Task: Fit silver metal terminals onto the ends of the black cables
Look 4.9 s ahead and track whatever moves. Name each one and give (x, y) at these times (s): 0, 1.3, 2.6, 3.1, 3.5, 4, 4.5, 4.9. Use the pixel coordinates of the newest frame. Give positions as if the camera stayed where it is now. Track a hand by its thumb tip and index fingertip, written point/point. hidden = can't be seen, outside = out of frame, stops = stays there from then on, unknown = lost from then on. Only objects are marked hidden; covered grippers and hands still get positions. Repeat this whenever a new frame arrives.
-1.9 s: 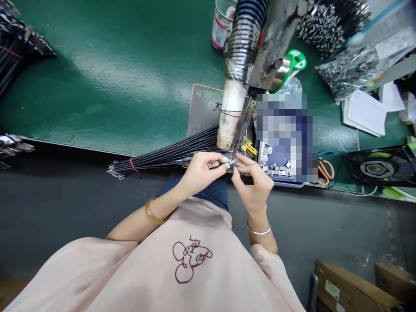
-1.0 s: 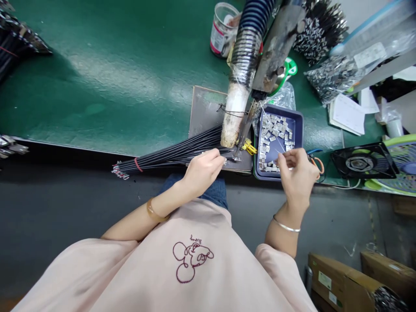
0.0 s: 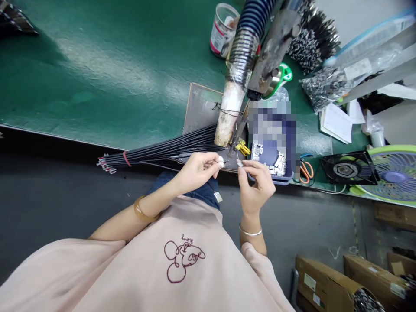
silver metal terminal: (240, 163) (227, 164) (228, 159) (228, 158) (228, 157) (229, 161) (229, 162) (232, 168)
right hand: (242, 167)/(241, 169) (235, 174)/(232, 172) (231, 166)/(229, 168) (230, 165)/(229, 167) (230, 164)/(230, 165) (231, 168)/(230, 169) (231, 169)/(229, 170) (235, 168)/(237, 170)

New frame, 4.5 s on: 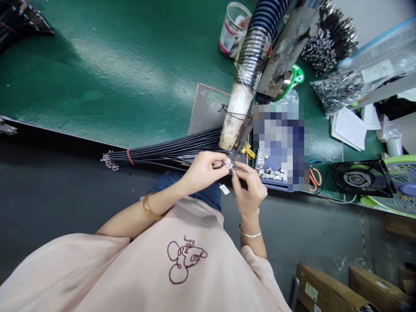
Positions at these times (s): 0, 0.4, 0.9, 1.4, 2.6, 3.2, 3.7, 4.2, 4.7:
black cable: (216, 165) (213, 169) (211, 173) (212, 168) (214, 181) hidden hidden hidden hidden
black cable: hidden hidden hidden hidden hidden (214, 152) (214, 172) (212, 166) (215, 169)
silver metal terminal: (233, 166) (236, 173) (232, 171) (233, 170) (233, 183) (215, 202) stops
silver metal terminal: hidden hidden hidden hidden hidden hidden hidden (253, 176) (233, 168)
thin solder wire: (246, 159) (241, 159) (246, 161) (245, 159) (281, 179) (275, 150) (276, 152) (257, 162) (242, 158)
left hand: (227, 167)/(222, 174) (227, 174)/(226, 178) (225, 177)/(223, 182) (227, 171)/(222, 179) (225, 183)/(227, 186) (220, 158)/(220, 162) (228, 178)/(227, 181) (229, 171)/(225, 174) (230, 174)/(228, 175)
right hand: (235, 173)/(233, 174) (239, 172)/(241, 174) (231, 176)/(231, 179) (253, 176)/(255, 172) (289, 197)/(282, 193) (266, 168)/(271, 174) (266, 170)/(273, 174) (261, 174)/(264, 180) (233, 172)/(232, 174)

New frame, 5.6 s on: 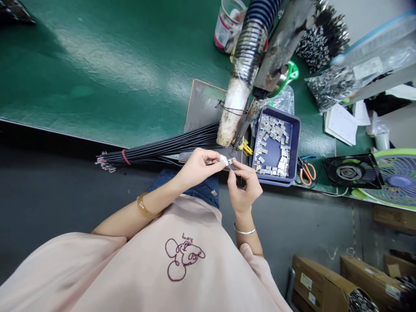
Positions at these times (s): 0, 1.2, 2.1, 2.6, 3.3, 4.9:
black cable: (211, 161) (214, 157) (214, 157) (213, 158) (209, 172) (213, 157)
silver metal terminal: (230, 162) (231, 159) (232, 157) (232, 159) (230, 175) (229, 161)
left hand: (228, 165)/(225, 170) (226, 162)/(227, 164) (227, 162)/(221, 166) (227, 163)/(222, 169) (222, 179)/(223, 186) (227, 159)/(223, 162)
right hand: (231, 172)/(232, 173) (233, 163)/(232, 166) (232, 164)/(231, 164) (233, 166)/(232, 167) (236, 171)/(238, 174) (232, 168)/(231, 171)

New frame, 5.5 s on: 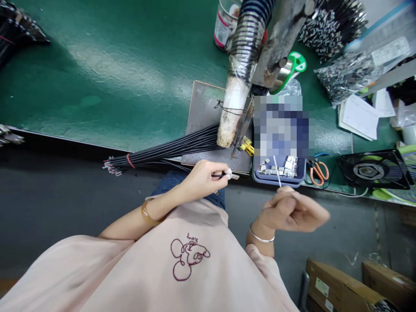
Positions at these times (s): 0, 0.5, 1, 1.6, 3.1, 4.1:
black cable: hidden (211, 140) (216, 185) (212, 165) (212, 165) (215, 157)
thin solder wire: (278, 172) (270, 144) (284, 142) (238, 154) (247, 158) (246, 151)
left hand: (226, 178)/(226, 183) (217, 148)/(219, 154) (224, 188)/(223, 196) (229, 169)/(227, 172) (228, 171)/(227, 172) (227, 160)/(227, 165)
right hand: (282, 189)/(281, 184) (269, 155)/(271, 160) (280, 155)/(281, 160) (233, 167)/(230, 167) (236, 177)/(234, 176) (235, 168)/(233, 169)

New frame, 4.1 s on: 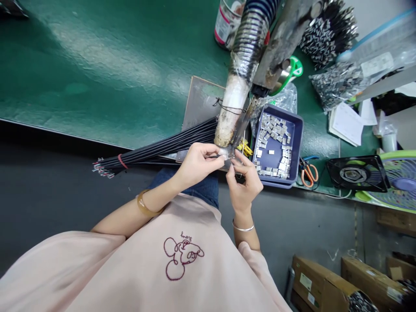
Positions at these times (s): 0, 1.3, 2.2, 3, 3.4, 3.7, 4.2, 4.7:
black cable: (211, 156) (210, 163) (209, 160) (210, 157) (214, 183) (202, 168) hidden hidden
silver metal terminal: (231, 157) (229, 168) (229, 160) (230, 161) (230, 185) (217, 166) hidden hidden
thin solder wire: (243, 151) (234, 155) (243, 152) (244, 148) (276, 173) (278, 153) (275, 153) (244, 152)
left hand: (224, 159)/(224, 164) (226, 171)/(224, 174) (226, 164)/(221, 171) (225, 163)/(220, 167) (222, 186)/(221, 191) (216, 165)/(216, 169) (220, 167)/(222, 167) (226, 175)/(227, 176)
right hand: (231, 168)/(229, 168) (233, 172)/(231, 172) (230, 170)/(230, 170) (228, 170)/(228, 172) (284, 192)/(275, 187) (273, 160)/(276, 164) (273, 158)/(277, 163) (248, 169)/(248, 174)

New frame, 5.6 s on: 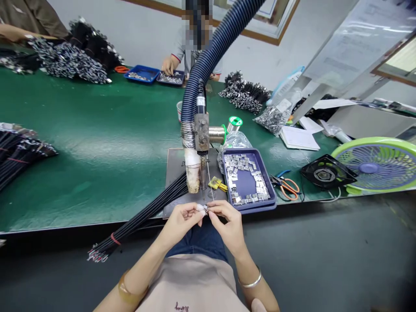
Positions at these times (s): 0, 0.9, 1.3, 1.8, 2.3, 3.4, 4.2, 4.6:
thin solder wire: (211, 187) (207, 198) (207, 198) (207, 198) (215, 194) (215, 193) (216, 194) (214, 187)
left hand: (209, 211)/(203, 222) (205, 217)/(201, 226) (205, 218)/(202, 226) (205, 219)/(206, 219) (202, 212)/(202, 214) (203, 207)/(206, 209) stops
right hand: (210, 212)/(206, 213) (208, 215)/(206, 215) (209, 215)/(207, 216) (209, 215)/(208, 216) (213, 215)/(211, 215) (212, 216)/(209, 219) (211, 216)/(210, 221) (212, 213)/(211, 215)

